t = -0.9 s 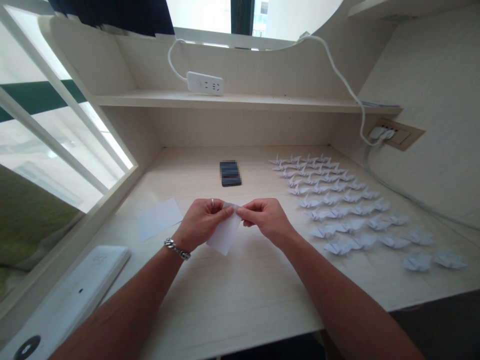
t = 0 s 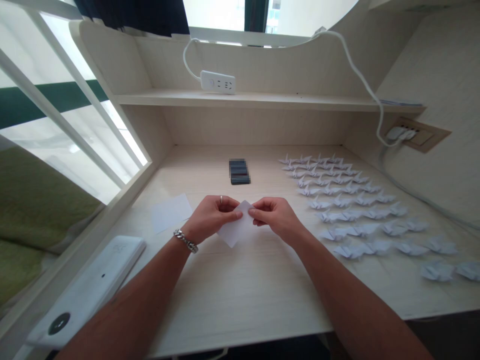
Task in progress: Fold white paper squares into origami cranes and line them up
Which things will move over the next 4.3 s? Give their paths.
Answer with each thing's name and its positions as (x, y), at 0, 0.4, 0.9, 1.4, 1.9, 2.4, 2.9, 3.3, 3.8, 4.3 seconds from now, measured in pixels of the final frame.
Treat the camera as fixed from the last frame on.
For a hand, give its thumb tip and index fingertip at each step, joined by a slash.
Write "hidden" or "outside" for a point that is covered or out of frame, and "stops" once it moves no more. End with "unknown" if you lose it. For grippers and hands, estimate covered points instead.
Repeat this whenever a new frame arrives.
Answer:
left hand: (246, 213)/(244, 212) (244, 214)/(244, 211) (245, 216)/(245, 217) (235, 206)/(240, 200) (242, 215)/(241, 210) (242, 215)/(240, 210) (226, 194)/(231, 196) (240, 212)/(239, 211) stops
right hand: (247, 211)/(248, 212) (249, 213)/(247, 208) (252, 210)/(246, 211) (247, 211)/(245, 208) (242, 216)/(241, 213) (241, 220)/(241, 214) (240, 218)/(241, 213) (240, 220)/(241, 213) (245, 210)/(242, 212) (243, 215)/(243, 213)

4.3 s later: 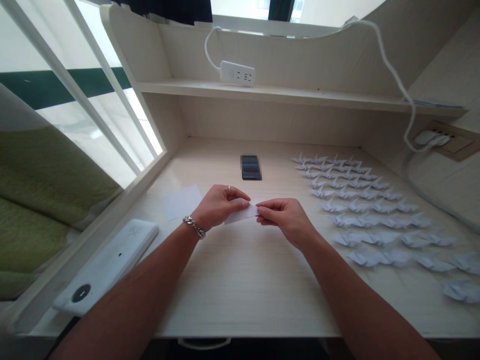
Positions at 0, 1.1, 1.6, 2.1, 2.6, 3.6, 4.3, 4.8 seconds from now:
left hand: (252, 204)/(250, 202) (256, 208)/(251, 211) (257, 207)/(252, 213) (256, 206)/(250, 213) (255, 210)/(252, 215) (255, 198)/(248, 207) (249, 196)/(244, 200) (250, 199)/(246, 203)
right hand: (256, 209)/(255, 207) (255, 211)/(254, 206) (256, 209)/(255, 205) (263, 201)/(260, 199) (258, 210)/(257, 207) (259, 206)/(259, 213) (263, 204)/(263, 210) (258, 207)/(259, 214)

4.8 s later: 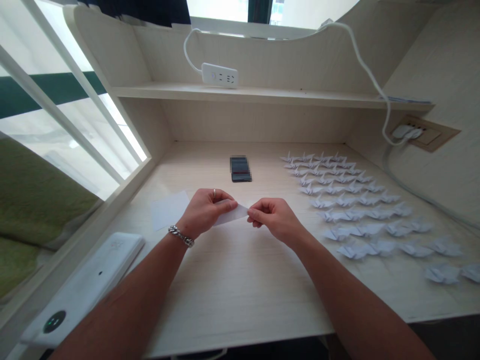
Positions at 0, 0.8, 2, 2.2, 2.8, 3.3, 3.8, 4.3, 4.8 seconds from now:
white origami paper: (229, 214) (237, 218) (240, 219) (237, 220) (243, 212) (238, 216) stops
left hand: (239, 203)/(235, 207) (242, 209)/(240, 214) (234, 203)/(236, 205) (244, 214)/(246, 204) (243, 211)/(243, 215) (238, 206)/(242, 201) (243, 210)/(244, 203) (245, 205)/(242, 199) (244, 207)/(242, 199)
right hand: (246, 211)/(249, 218) (251, 216)/(250, 220) (258, 203)/(260, 208) (255, 207)/(258, 213) (250, 206)/(250, 209) (254, 210)/(248, 204) (247, 211)/(248, 209) stops

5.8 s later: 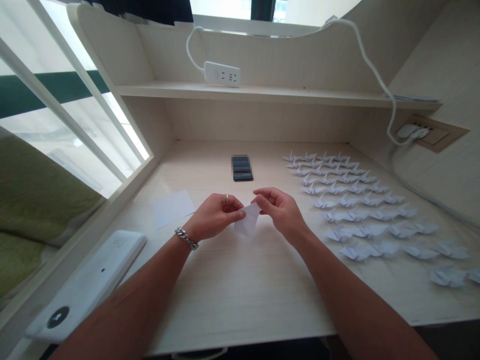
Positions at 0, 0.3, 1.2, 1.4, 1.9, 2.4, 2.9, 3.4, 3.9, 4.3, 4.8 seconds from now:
white origami paper: (247, 219) (241, 217) (236, 218) (239, 217) (241, 220) (240, 221) (237, 238) (240, 233) (245, 226) (238, 218) (245, 211)
left hand: (247, 214)/(244, 214) (246, 209)/(242, 211) (239, 204)/(236, 211) (241, 207)/(238, 213) (245, 212)/(243, 216) (245, 213)/(243, 218) (245, 222)/(244, 230) (242, 215)/(240, 221) (240, 209)/(238, 216) (242, 210)/(237, 217) (237, 199)/(237, 199)
right hand: (256, 197)/(253, 197) (250, 208)/(249, 208) (249, 212)/(247, 217) (251, 213)/(249, 217) (251, 214)/(248, 219) (250, 213)/(248, 217) (250, 220)/(251, 225) (254, 217)/(255, 222) (257, 212)/(257, 218) (259, 203)/(259, 208) (256, 202)/(258, 205)

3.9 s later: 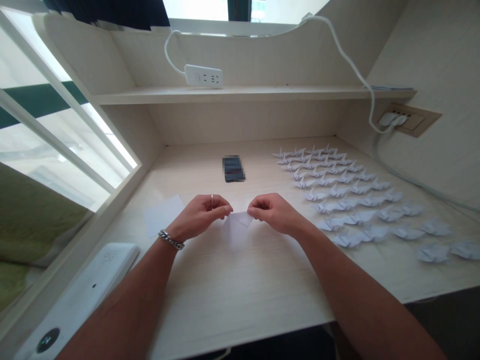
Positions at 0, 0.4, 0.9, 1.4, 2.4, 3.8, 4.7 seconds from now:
white origami paper: (238, 226) (230, 219) (236, 211) (236, 209) (227, 211) (230, 213) (230, 214)
left hand: (231, 210)/(230, 216) (233, 210)/(229, 217) (227, 200)/(228, 199) (233, 206)/(233, 207) (232, 199)/(234, 201) (236, 199)/(235, 205) (238, 200)/(236, 206)
right hand: (249, 211)/(249, 216) (250, 201)/(251, 206) (246, 201)/(249, 204) (248, 192)/(243, 198) (235, 207)/(230, 201) (233, 207)/(236, 203) (233, 206)/(235, 203)

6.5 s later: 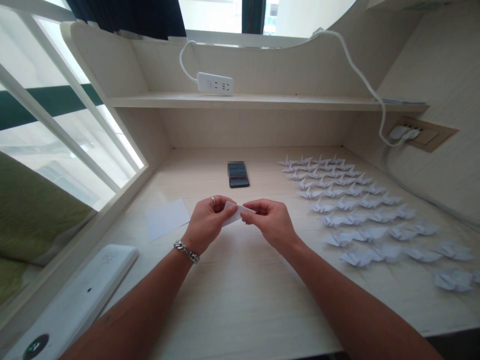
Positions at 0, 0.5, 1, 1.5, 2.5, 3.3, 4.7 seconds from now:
left hand: (242, 206)/(238, 208) (242, 207)/(238, 210) (241, 208)/(238, 211) (241, 211)/(238, 213) (243, 209)/(240, 213) (243, 210)/(240, 214) (233, 198)/(229, 208)
right hand: (239, 215)/(241, 207) (240, 212)/(241, 206) (241, 213)/(241, 209) (239, 215)/(240, 213) (242, 208)/(243, 212) (243, 207)/(246, 218) (246, 208)/(250, 217)

